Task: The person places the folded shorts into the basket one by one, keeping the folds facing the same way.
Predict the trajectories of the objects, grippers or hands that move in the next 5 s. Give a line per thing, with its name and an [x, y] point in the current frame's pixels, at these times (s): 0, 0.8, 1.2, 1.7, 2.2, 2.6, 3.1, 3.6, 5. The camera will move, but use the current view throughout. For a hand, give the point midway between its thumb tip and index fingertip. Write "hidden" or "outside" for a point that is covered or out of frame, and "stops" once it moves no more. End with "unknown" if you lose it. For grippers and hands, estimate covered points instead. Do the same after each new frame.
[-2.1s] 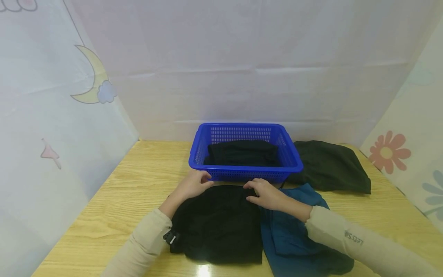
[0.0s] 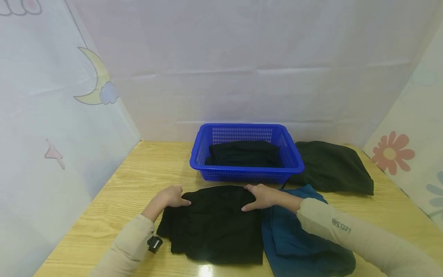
left hand: [189, 202] [189, 204] [187, 205] [192, 208] [196, 208] [199, 206] [199, 206] [198, 213] [207, 213]
right hand: [248, 199] [247, 201] [246, 199] [246, 203] [248, 201] [244, 199] [236, 206] stops

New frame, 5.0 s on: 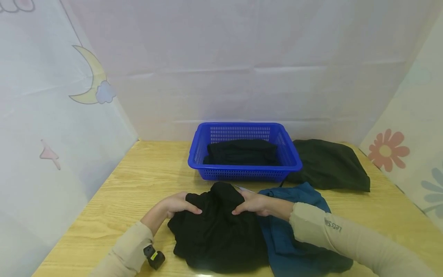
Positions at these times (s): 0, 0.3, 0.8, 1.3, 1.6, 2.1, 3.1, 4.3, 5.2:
folded black shorts: [219, 228] [219, 227] [221, 224] [223, 224] [223, 222] [225, 220] [228, 212] [233, 194] [239, 180]
left hand: [206, 213] [206, 212] [208, 212] [207, 219] [209, 214] [210, 216] [208, 203] [204, 184] [213, 170]
right hand: [234, 206] [234, 206] [236, 197] [236, 194] [237, 192] [238, 190] [246, 186] [260, 169] [268, 156]

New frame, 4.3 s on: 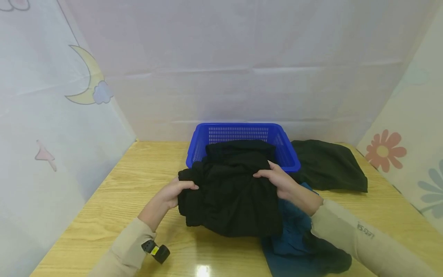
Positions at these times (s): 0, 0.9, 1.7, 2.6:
folded black shorts: [232, 195] [237, 181] [240, 168] hidden
left hand: [202, 185] [211, 171] [214, 161] unknown
right hand: [259, 170] [266, 157] [268, 148] unknown

